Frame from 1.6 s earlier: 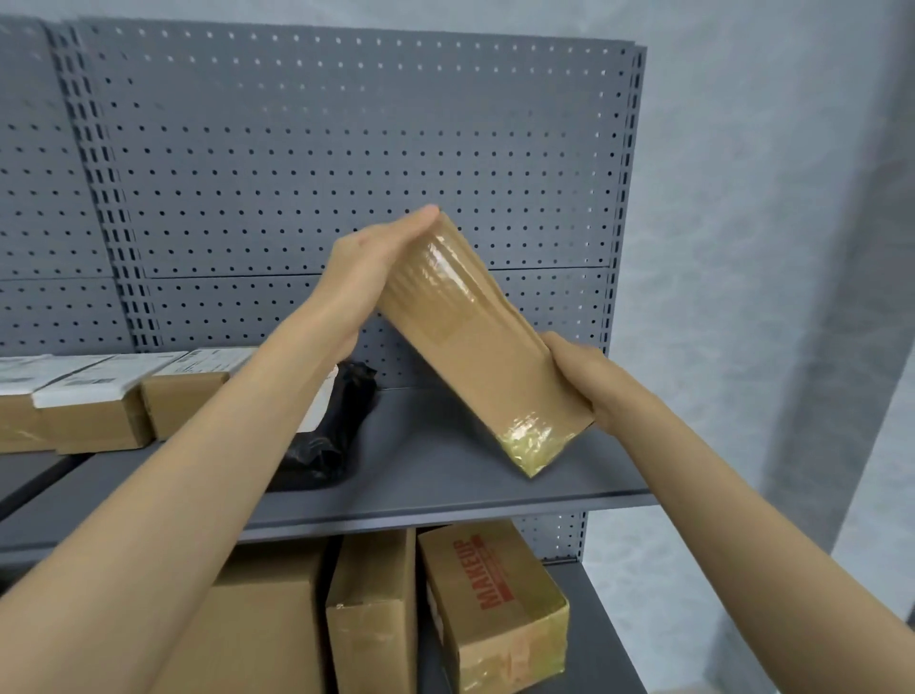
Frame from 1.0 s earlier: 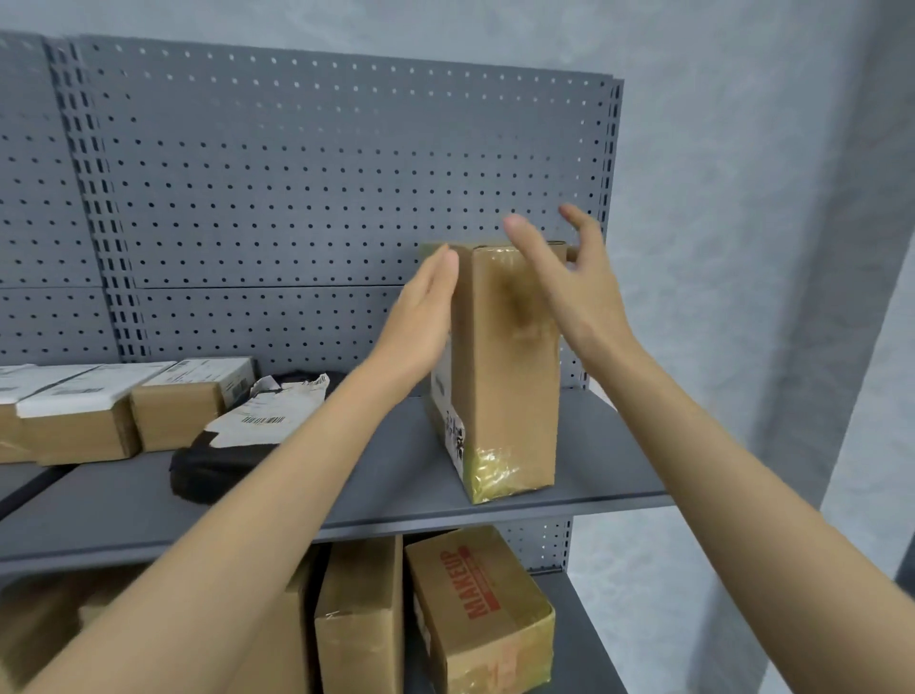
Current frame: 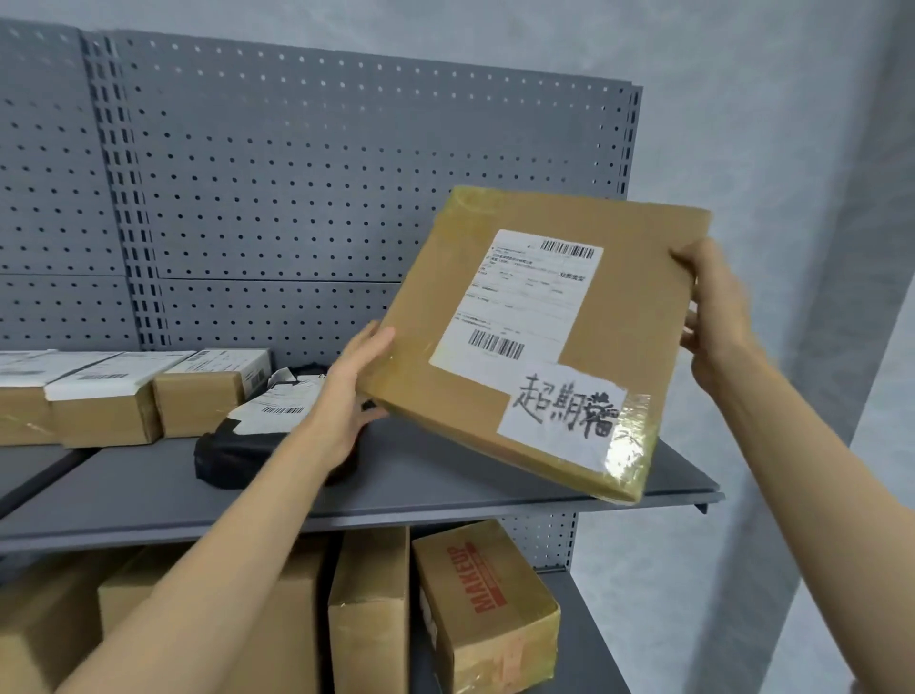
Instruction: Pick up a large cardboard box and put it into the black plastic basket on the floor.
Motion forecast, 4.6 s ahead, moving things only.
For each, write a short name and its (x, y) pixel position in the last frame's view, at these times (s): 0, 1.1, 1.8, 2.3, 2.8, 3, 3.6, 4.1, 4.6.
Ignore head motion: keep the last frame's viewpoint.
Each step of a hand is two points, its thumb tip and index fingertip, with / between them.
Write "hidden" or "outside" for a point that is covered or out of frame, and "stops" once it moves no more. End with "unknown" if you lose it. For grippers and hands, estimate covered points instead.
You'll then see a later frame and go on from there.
large taped cardboard box with handwritten note: (536, 338) (696, 366) hidden hidden hidden hidden hidden hidden hidden
left hand: (395, 329)/(390, 316) (600, 308)/(567, 260) unknown
right hand: (676, 250)/(659, 256) (754, 486)/outside unknown

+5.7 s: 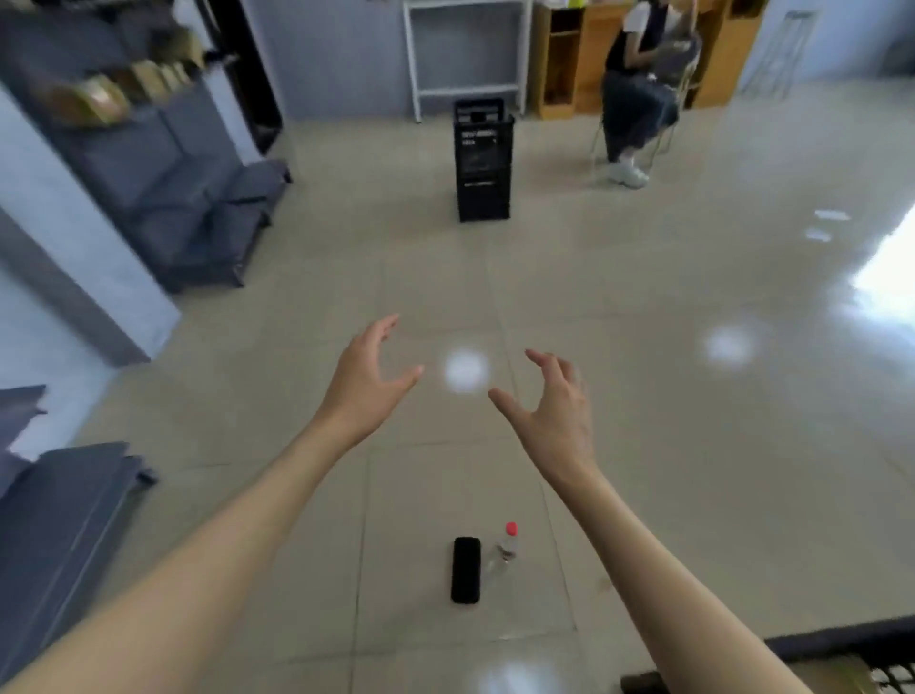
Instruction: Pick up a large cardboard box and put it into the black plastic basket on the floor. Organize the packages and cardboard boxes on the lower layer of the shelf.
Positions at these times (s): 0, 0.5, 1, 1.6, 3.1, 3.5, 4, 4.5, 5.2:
left hand: (420, 367)/(398, 317) outside unknown
right hand: (495, 387)/(526, 349) outside outside unknown

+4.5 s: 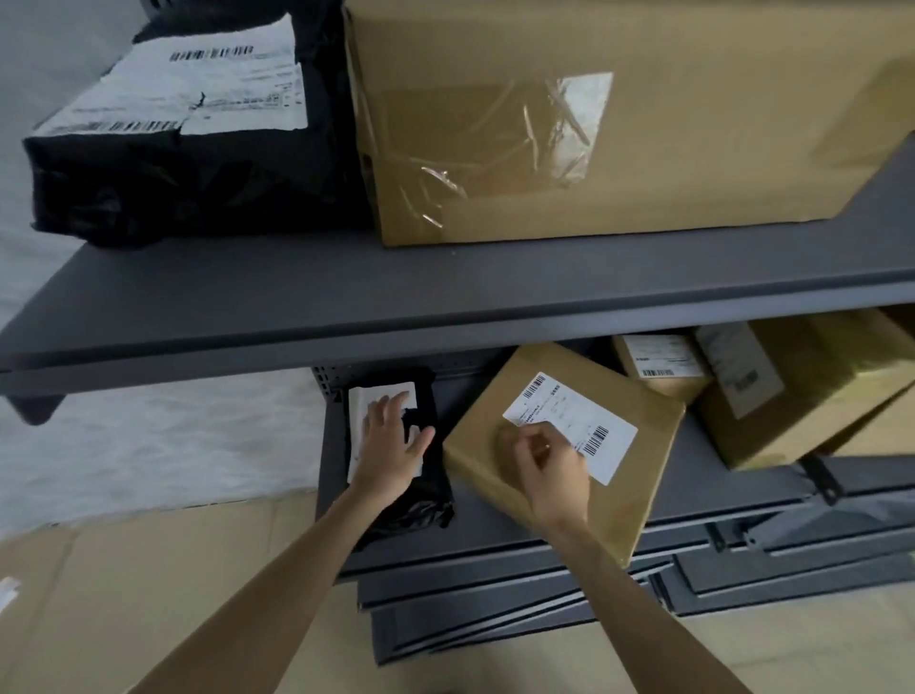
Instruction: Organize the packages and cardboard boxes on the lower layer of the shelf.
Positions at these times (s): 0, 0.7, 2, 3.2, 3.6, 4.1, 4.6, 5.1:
flat cardboard box with red sticker: (568, 446) (564, 443) (571, 417) (543, 431) stops
small cardboard box with white label: (663, 365) (663, 365) (663, 365) (660, 366) (657, 364) (642, 341) (592, 340) (563, 350)
left hand: (430, 423)/(402, 390) (496, 443)/(460, 403) (539, 447)/(492, 385) (670, 385)/(616, 342) (690, 374)/(649, 352) (641, 357)/(615, 346) (581, 345)/(554, 340) (568, 365)/(514, 333)
right hand: (524, 437)/(517, 438) (623, 475)/(634, 480) (622, 453)/(676, 422) (663, 373)/(698, 350) (682, 383)/(706, 355) (690, 347)/(706, 306) (649, 371)/(633, 341) (645, 380)/(654, 332)

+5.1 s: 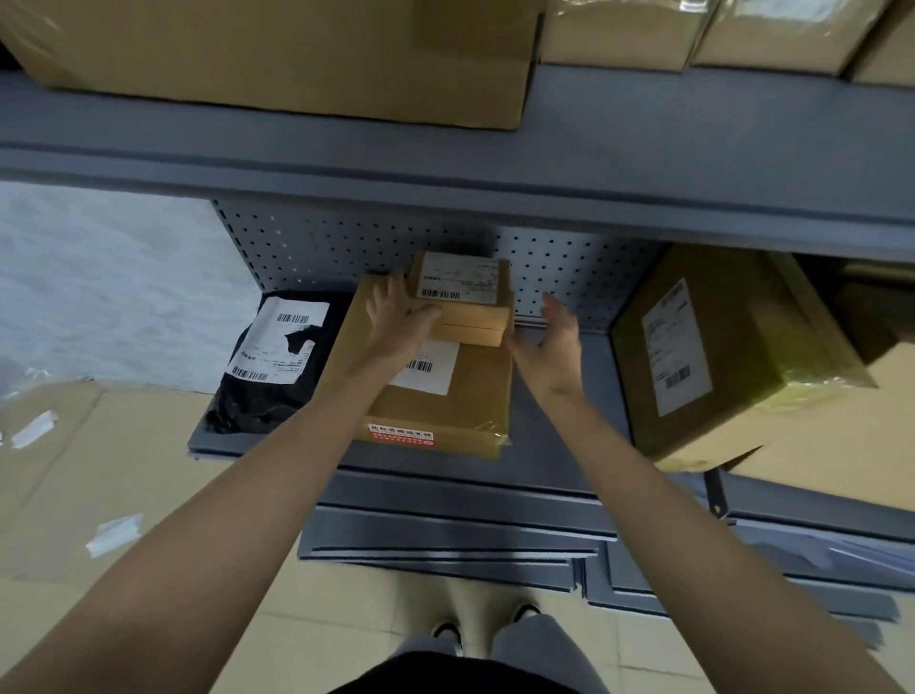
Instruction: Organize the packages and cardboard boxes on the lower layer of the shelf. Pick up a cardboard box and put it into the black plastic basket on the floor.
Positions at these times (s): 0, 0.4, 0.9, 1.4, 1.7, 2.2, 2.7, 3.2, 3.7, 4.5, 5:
cardboard box with yellow tape: (729, 358) (699, 361) (714, 365) (645, 374) (615, 390) (600, 370) (592, 371) stops
square cardboard box with handwritten note: (851, 429) (851, 429) (851, 429) (851, 429) (851, 429) (851, 429) outside outside outside outside outside
left hand: (439, 305)/(401, 265) (586, 352)/(555, 291) (643, 398)/(593, 353) (614, 422)/(532, 348) (597, 453)/(544, 358) (569, 441)/(547, 365) outside/(796, 280) outside outside/(883, 480) outside/(903, 476) outside
right hand: (511, 337)/(542, 292) (722, 345)/(800, 318) (767, 370)/(853, 330) (797, 442)/(796, 425) (727, 430)/(728, 430) (687, 430)/(718, 425) outside outside outside outside outside

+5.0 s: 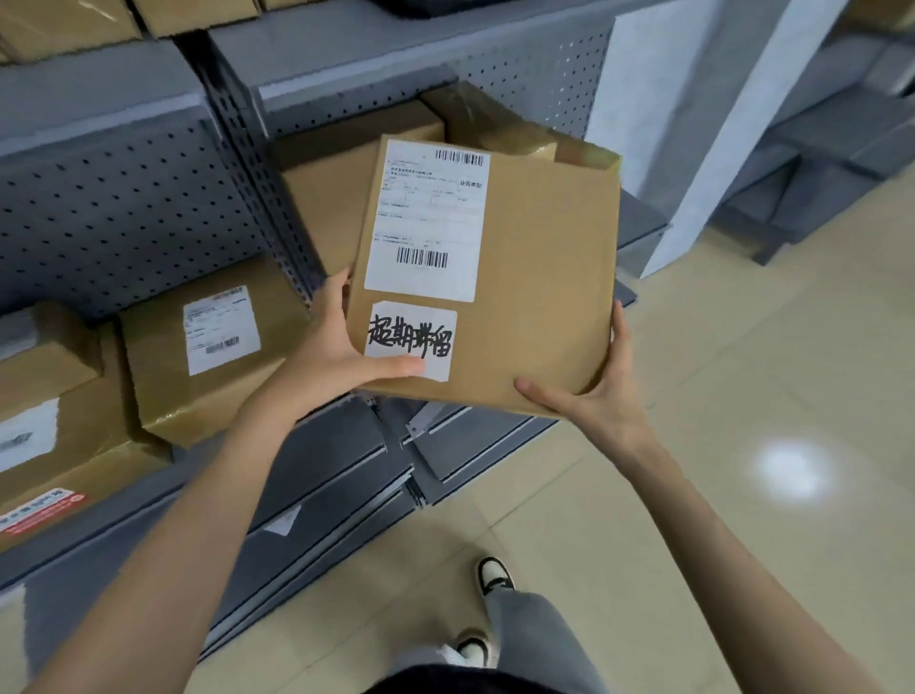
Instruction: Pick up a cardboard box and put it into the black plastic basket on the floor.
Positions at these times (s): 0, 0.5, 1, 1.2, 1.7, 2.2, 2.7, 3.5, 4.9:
square cardboard box with handwritten note: (486, 275) outside hidden hidden hidden hidden hidden hidden hidden
left hand: (426, 368)/(361, 263) (779, 649)/(793, 475) unknown
right hand: (517, 386)/(601, 293) outside unknown

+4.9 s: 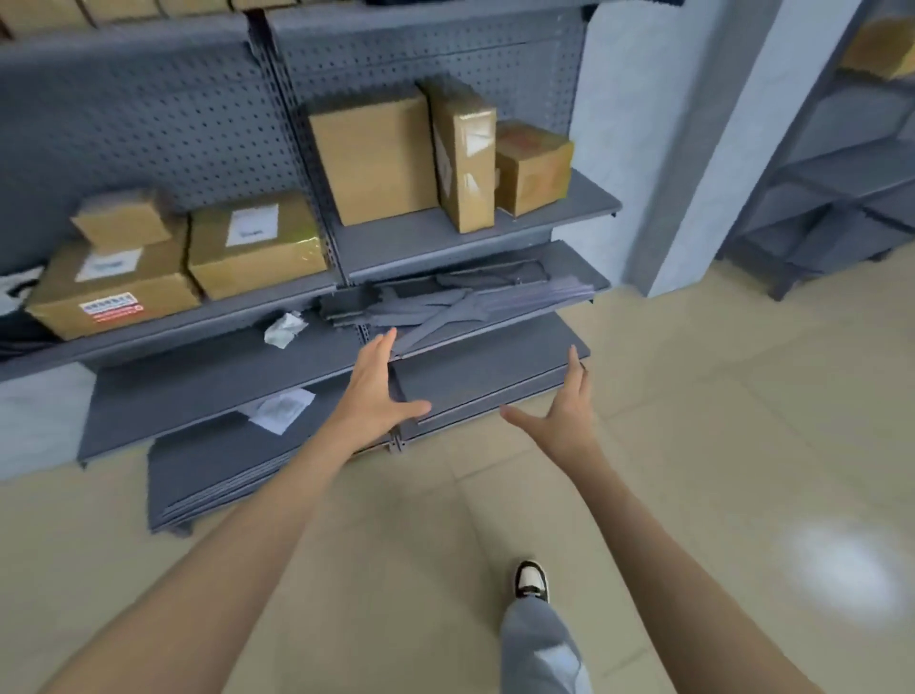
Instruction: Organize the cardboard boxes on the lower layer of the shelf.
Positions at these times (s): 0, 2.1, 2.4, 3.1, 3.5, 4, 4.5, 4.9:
plain cardboard box with corner label: (375, 157) hidden (339, 84) (373, 80) (373, 86) (368, 111) (358, 144) (354, 127)

